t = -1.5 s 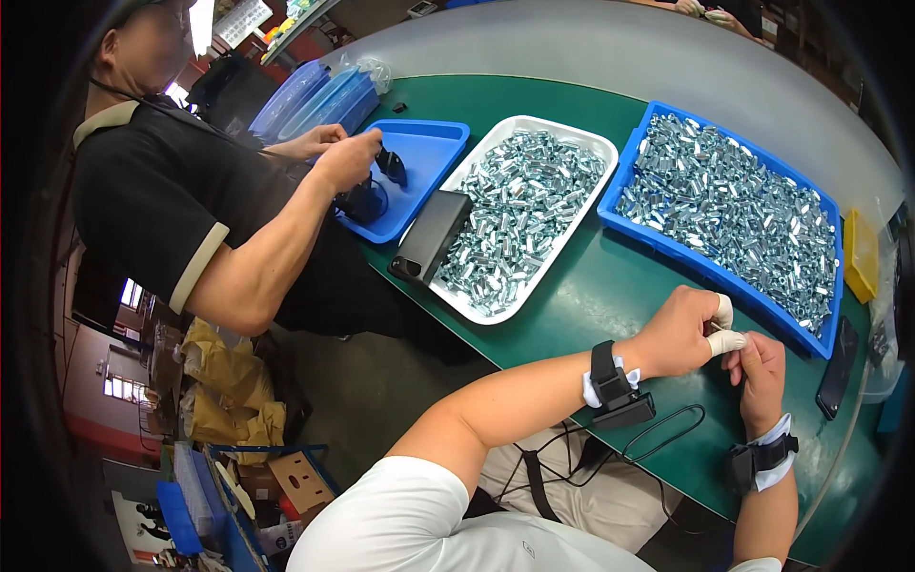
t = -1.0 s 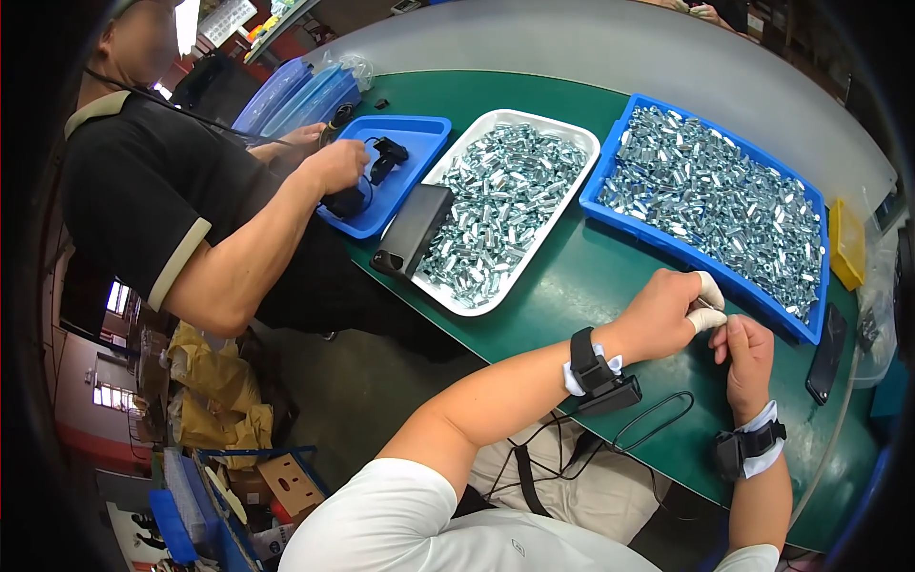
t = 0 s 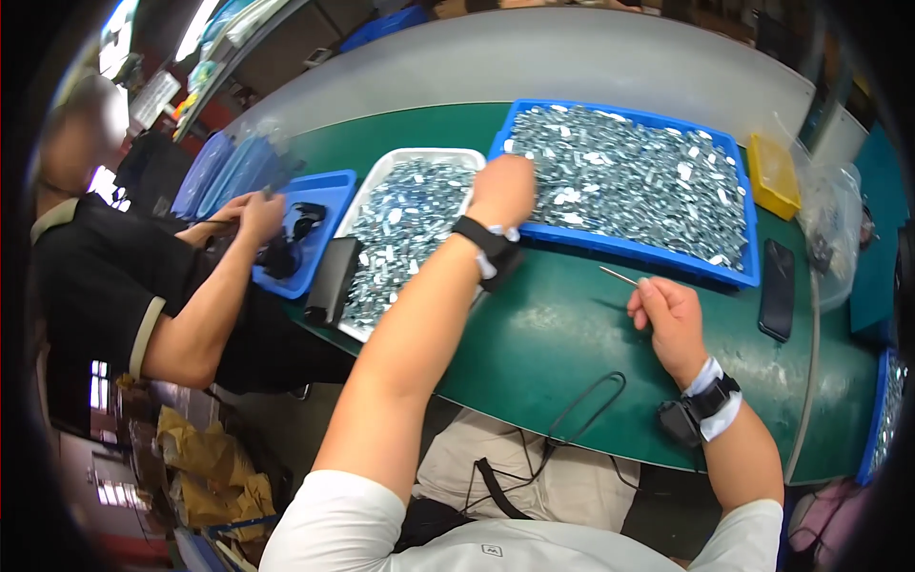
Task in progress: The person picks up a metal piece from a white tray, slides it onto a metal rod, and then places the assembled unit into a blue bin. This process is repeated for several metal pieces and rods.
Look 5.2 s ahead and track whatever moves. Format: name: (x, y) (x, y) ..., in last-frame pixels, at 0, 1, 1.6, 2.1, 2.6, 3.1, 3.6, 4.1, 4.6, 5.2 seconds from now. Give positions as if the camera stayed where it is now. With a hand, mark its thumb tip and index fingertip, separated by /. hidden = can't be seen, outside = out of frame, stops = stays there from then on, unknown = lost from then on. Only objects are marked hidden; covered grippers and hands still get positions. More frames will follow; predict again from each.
thin metal rod: (620, 277) (636, 280) (639, 287) (634, 286) (622, 277) (636, 273) (640, 269) (634, 287) (633, 293) (634, 275)
small silver metal piece: hidden (610, 270) (644, 289) hidden hidden hidden hidden hidden hidden hidden
small silver metal piece: hidden hidden hidden hidden hidden hidden (610, 248) (604, 275) (640, 297) hidden
left hand: (517, 189)/(521, 181) (617, 267)/(614, 263) (637, 288)/(628, 285) (605, 270)/(599, 272) (496, 236)/(495, 223) (554, 193)/(563, 178) (603, 251)/(612, 239) (620, 278)/(616, 277) (640, 296)/(631, 295) (568, 242)/(565, 244)
right hand: (644, 283)/(634, 311) (654, 284)/(647, 314) (654, 287)/(648, 321) (652, 289)/(645, 320) (646, 281)/(637, 313) (656, 279)/(644, 310) (663, 274)/(650, 305) (646, 290)/(640, 315) (648, 295)/(645, 327) (650, 283)/(643, 317)

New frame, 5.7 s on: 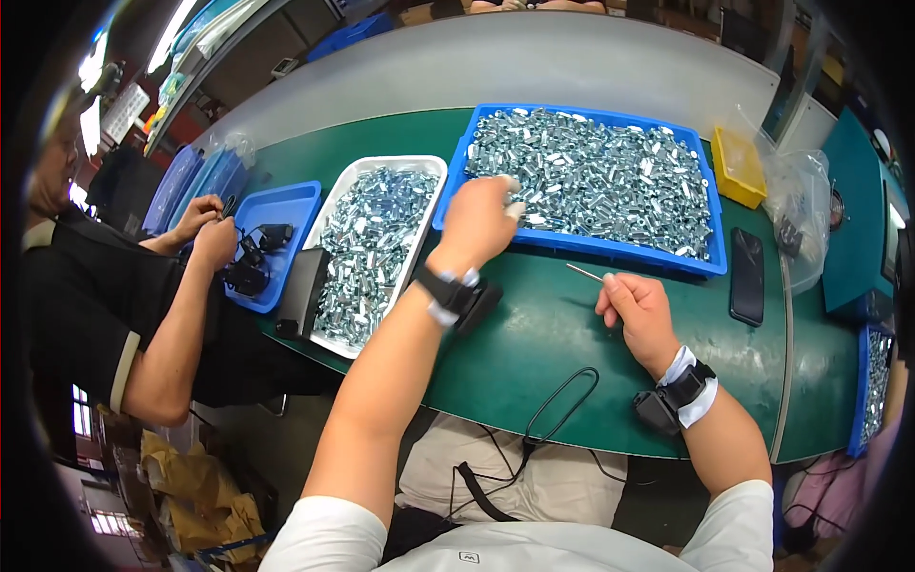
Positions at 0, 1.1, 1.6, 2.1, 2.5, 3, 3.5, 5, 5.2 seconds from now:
thin metal rod: (586, 273) (590, 277) (592, 287) (588, 295) (595, 288) (590, 277) (582, 280) (606, 284) (604, 288)
small silver metal piece: hidden (556, 256) (574, 279) (597, 297) (599, 289) hidden hidden hidden hidden
small silver metal piece: hidden hidden hidden hidden hidden hidden hidden (584, 280) (602, 294)
left hand: (517, 208)/(515, 194) (557, 254)/(561, 241) (570, 277)/(581, 270) (598, 303)/(586, 295) (600, 291)/(592, 289) (406, 221)/(404, 217) (521, 214)/(527, 200) (605, 286)/(592, 287) (604, 286)/(592, 286)

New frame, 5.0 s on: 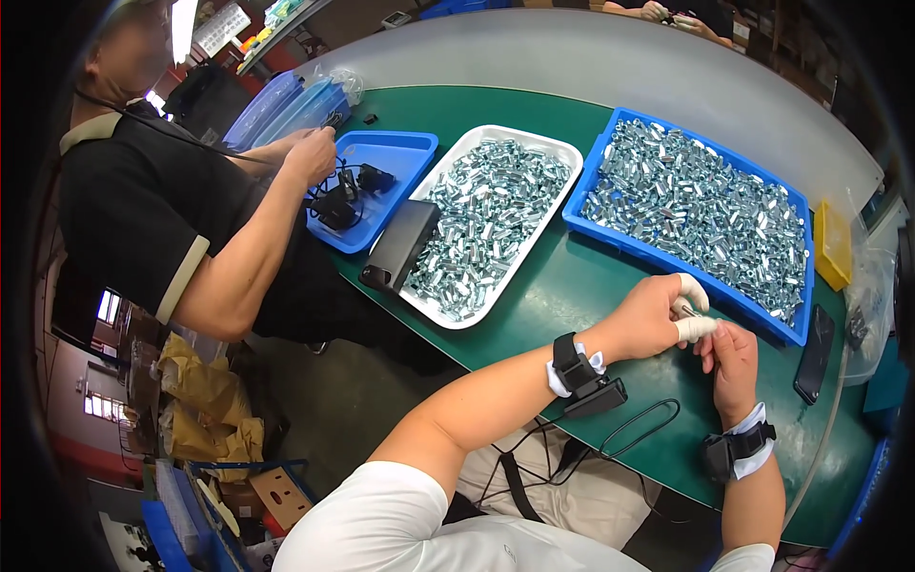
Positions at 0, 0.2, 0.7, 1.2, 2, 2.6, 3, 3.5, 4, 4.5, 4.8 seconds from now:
small silver metal piece: (689, 310) (702, 330) (706, 325) (691, 316) hidden hidden hidden hidden hidden hidden hidden
small silver metal piece: hidden hidden hidden hidden hidden (685, 287) (683, 306) (701, 330) (705, 322) hidden hidden
left hand: (707, 323)/(695, 320) (705, 323)/(695, 319) (705, 321)/(700, 318) (692, 309)/(690, 308) (652, 212)/(659, 200) (685, 295)/(693, 292) (688, 313)/(688, 309) (702, 329)/(697, 329) (706, 320)/(702, 316) (594, 219)/(591, 211) (572, 223)/(564, 205)

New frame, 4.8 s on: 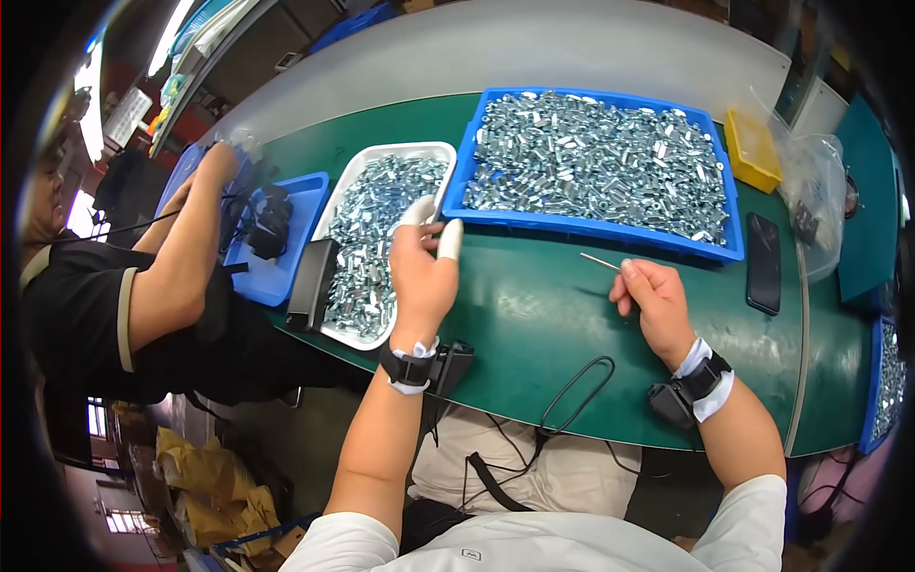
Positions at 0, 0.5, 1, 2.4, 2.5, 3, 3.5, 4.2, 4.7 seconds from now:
thin metal rod: (602, 263) (598, 267) (611, 264) (613, 271) (620, 274) (609, 253) (604, 261) (609, 264) (601, 269)
left hand: (451, 219)/(441, 204) (566, 191)/(566, 177) (554, 190)/(547, 187) (615, 269)/(606, 270) (615, 270)/(608, 271) (425, 195)/(424, 186) (492, 176)/(488, 170) (582, 260)/(592, 254) (583, 254)/(585, 259)

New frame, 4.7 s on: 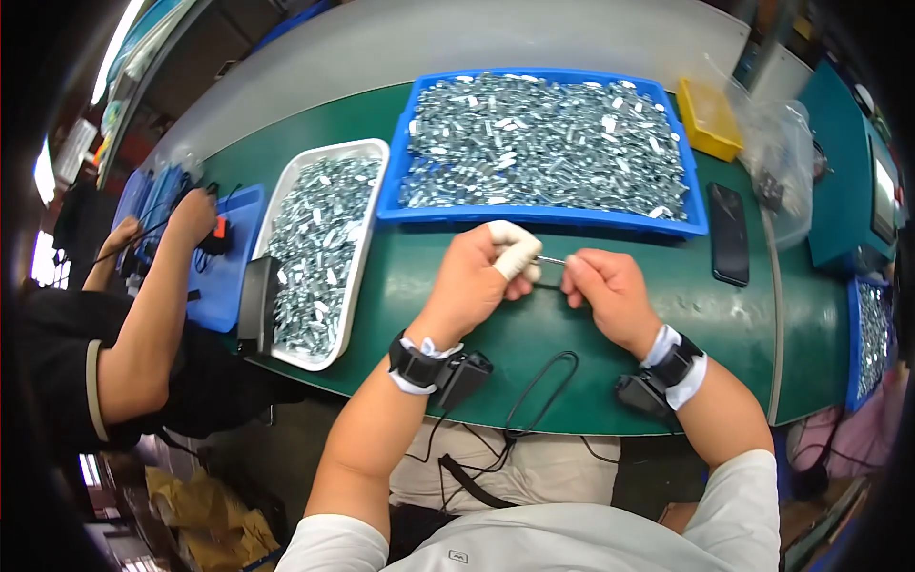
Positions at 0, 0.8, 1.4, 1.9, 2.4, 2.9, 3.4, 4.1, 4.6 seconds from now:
thin metal rod: (552, 260) (575, 261) (559, 253) (548, 257) (552, 256) (560, 265) (561, 276) (575, 273) (575, 272)
small silver metal piece: (532, 257) (558, 261) hidden hidden hidden hidden hidden hidden hidden
small silver metal piece: hidden hidden hidden hidden hidden (533, 261) (572, 278) stops
left hand: (530, 247)/(533, 251) (567, 267)/(561, 264) (387, 223)/(385, 216) (441, 168)/(439, 153) (441, 164)/(442, 152) (538, 253)/(539, 255) (568, 276)/(550, 288) (561, 276)/(554, 273) (561, 277)/(556, 271)
right hand: (571, 262)/(569, 292) (588, 257)/(586, 294) (587, 253)/(583, 287) (575, 260)/(571, 292) (579, 257)/(576, 291) (578, 261)/(577, 293) (580, 266)/(582, 302) (584, 261)/(586, 301) (586, 259)/(588, 299)

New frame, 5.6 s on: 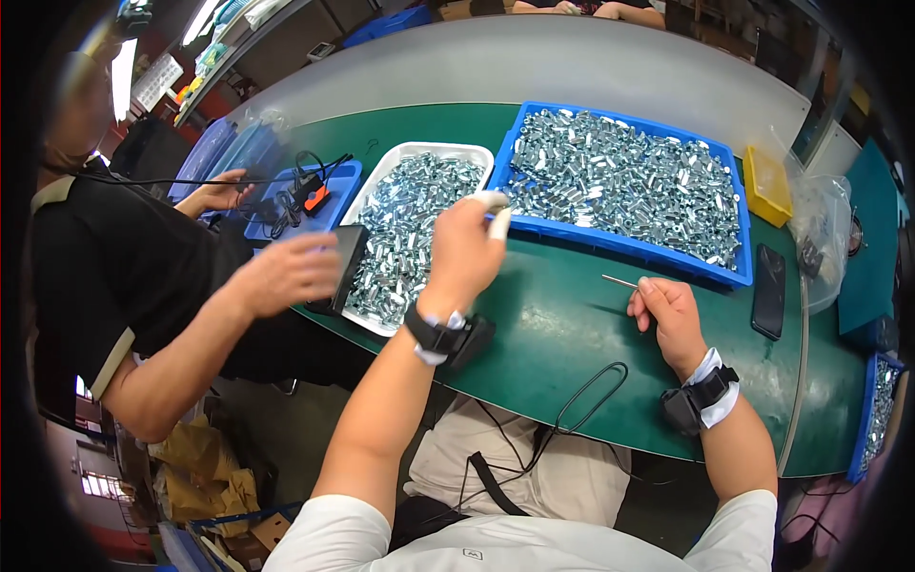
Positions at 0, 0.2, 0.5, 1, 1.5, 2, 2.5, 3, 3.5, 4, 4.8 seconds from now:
thin metal rod: (620, 282) (621, 284) (621, 282) (633, 272) (623, 275) (634, 279) (644, 289) (641, 288) (639, 284) (616, 286) (635, 278)
small silver metal piece: hidden hidden hidden hidden (592, 263) (609, 269) (646, 289) (645, 288) (640, 286) hidden hidden
left hand: (507, 211)/(505, 204) (518, 207)/(513, 200) (532, 203)/(531, 196) (587, 245)/(601, 230) (600, 269)/(609, 255) (608, 259)/(608, 260) (637, 290)/(619, 299) (644, 295)/(629, 291) (636, 285)/(630, 285) (426, 213)/(430, 199) (591, 216)/(593, 210)

